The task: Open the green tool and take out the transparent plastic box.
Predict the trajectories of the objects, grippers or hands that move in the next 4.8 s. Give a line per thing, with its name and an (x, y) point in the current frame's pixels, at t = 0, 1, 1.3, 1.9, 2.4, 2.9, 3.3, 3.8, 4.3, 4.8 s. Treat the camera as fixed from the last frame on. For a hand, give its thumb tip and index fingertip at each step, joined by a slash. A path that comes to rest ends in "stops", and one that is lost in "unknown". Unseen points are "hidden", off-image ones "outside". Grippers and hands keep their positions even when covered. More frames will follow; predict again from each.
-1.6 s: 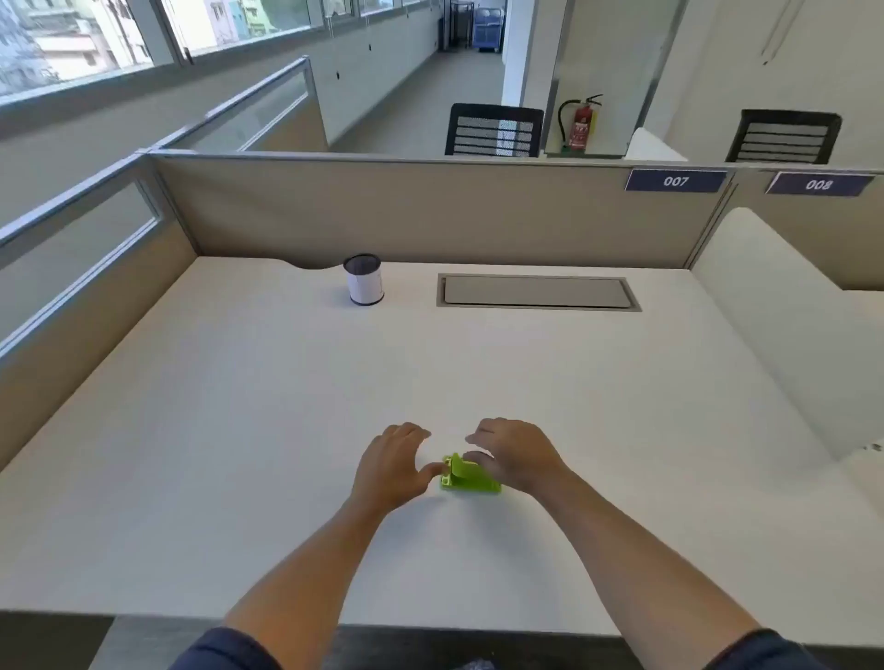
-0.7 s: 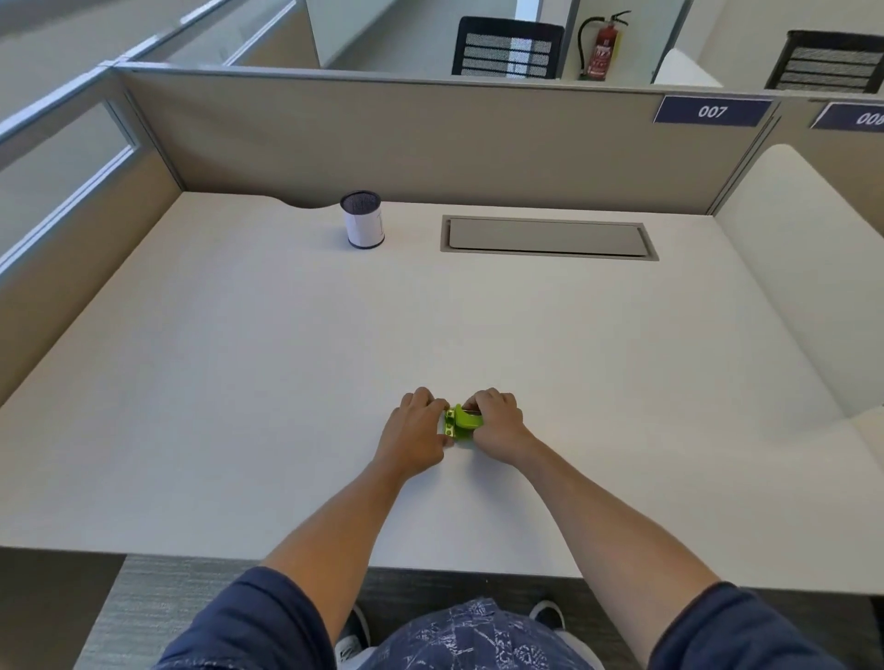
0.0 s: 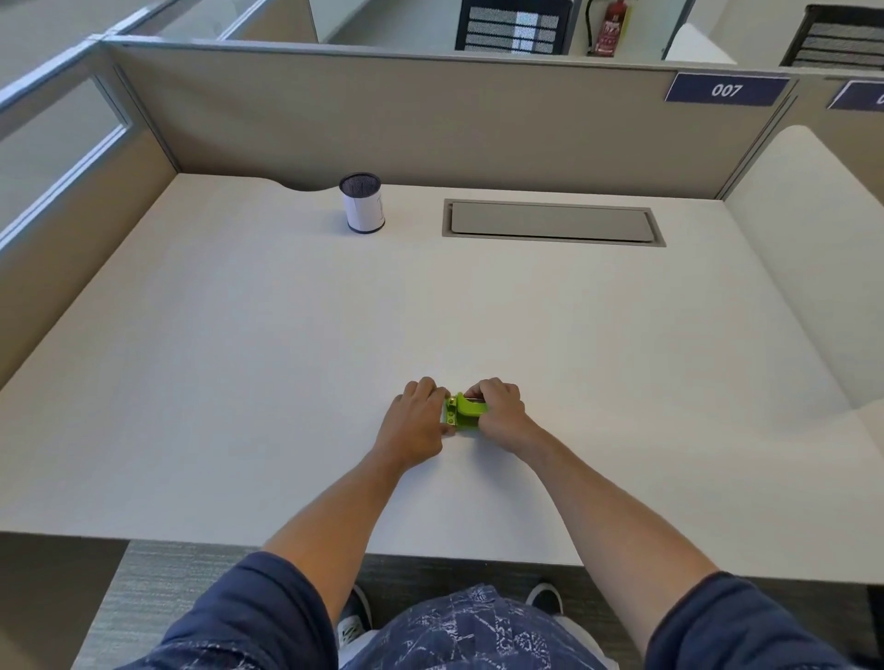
green hole punch: (467, 412) (469, 411) (477, 415) (479, 420) (480, 421) (481, 412) (474, 401) (467, 375) (488, 392) (545, 389)
left hand: (454, 429)/(445, 394) (466, 426)/(462, 399) (463, 423)/(466, 395) (465, 426)/(477, 403) (463, 424)/(472, 402) (463, 418)/(469, 399) (466, 418)/(461, 392) (466, 388)/(458, 369) (485, 411)/(484, 386) (462, 441)/(460, 384)
right hand: (491, 419)/(470, 400) (467, 428)/(467, 403) (507, 416)/(493, 395) (505, 405)/(503, 407) (506, 407)/(506, 410) (513, 410)/(507, 409) (505, 408)/(501, 407) (484, 379)/(481, 351) (499, 398)/(494, 386) (541, 396)/(561, 391)

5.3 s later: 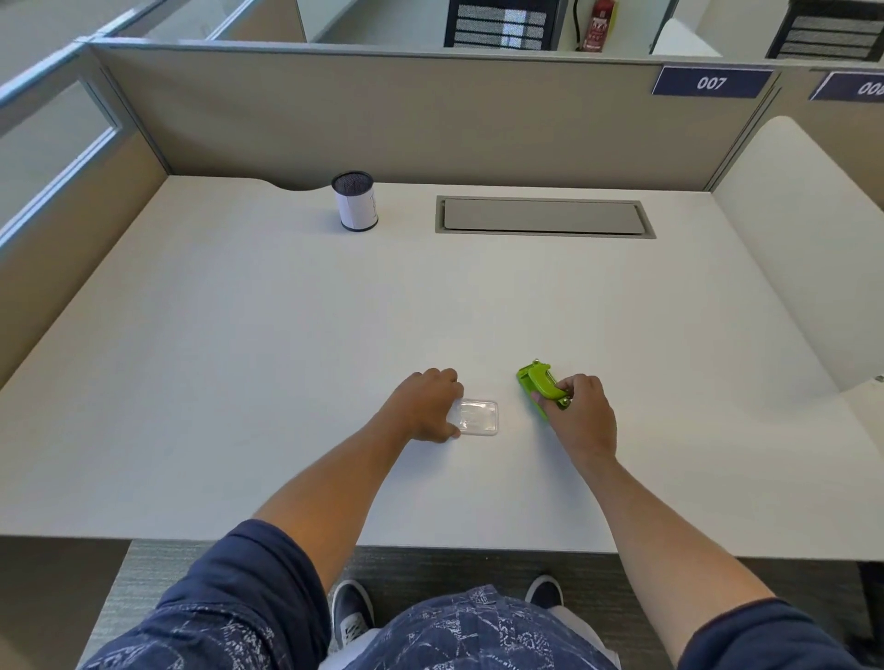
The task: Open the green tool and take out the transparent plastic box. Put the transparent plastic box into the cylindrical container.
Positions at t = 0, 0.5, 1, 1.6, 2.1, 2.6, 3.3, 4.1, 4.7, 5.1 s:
transparent plastic box: (472, 417) (471, 406) (467, 355) (396, 231) (358, 156) (329, 164) (340, 166) (359, 139) (370, 152) (397, 175)
left hand: (459, 431)/(456, 398) (460, 421)/(454, 388) (453, 377)/(448, 348) (396, 267)/(393, 237) (357, 205)/(321, 181) (367, 200)/(341, 182) (370, 196)/(346, 182) (369, 194)/(346, 179) (367, 200)/(344, 183) (381, 211)/(334, 169)
right hand: (537, 395)/(559, 397) (527, 409)/(555, 393) (488, 341)/(495, 343) (423, 262)/(422, 265) (396, 182)/(392, 187) (354, 174)/(359, 186) (370, 176)/(367, 184) (392, 164)/(389, 167) (403, 188)/(400, 194) (432, 211)/(433, 207)

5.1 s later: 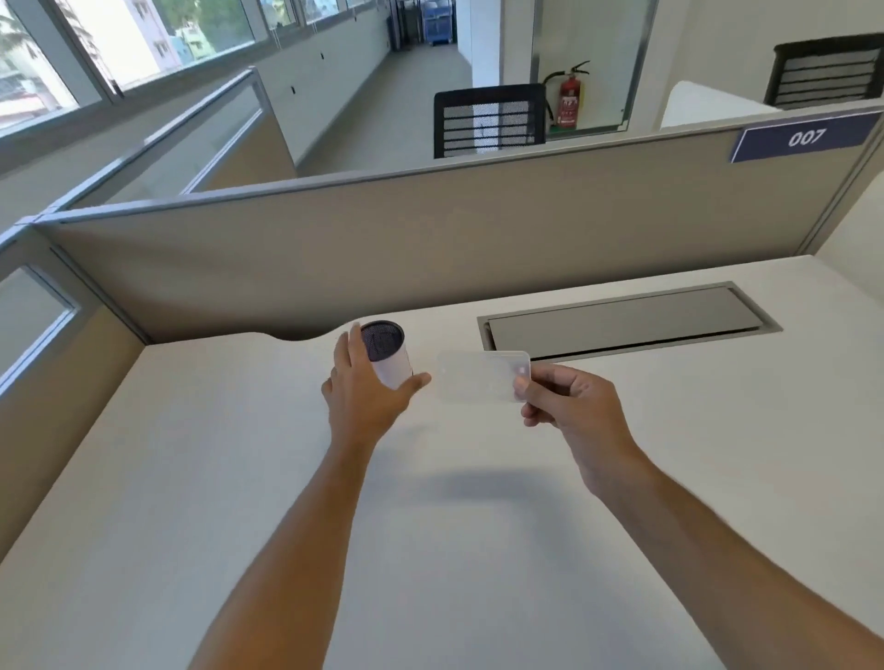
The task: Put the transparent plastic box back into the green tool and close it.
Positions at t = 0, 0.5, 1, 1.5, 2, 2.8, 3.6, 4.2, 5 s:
green hole punch: hidden outside outside outside (769, 661) outside outside outside outside
transparent plastic box: (483, 377) (579, 621) outside outside outside outside hidden hidden hidden
left hand: (425, 375)/(353, 328) outside/(531, 582) outside outside outside outside outside outside outside
right hand: (516, 384)/(515, 376) (624, 627)/(619, 597) outside outside outside/(797, 656) outside outside outside outside

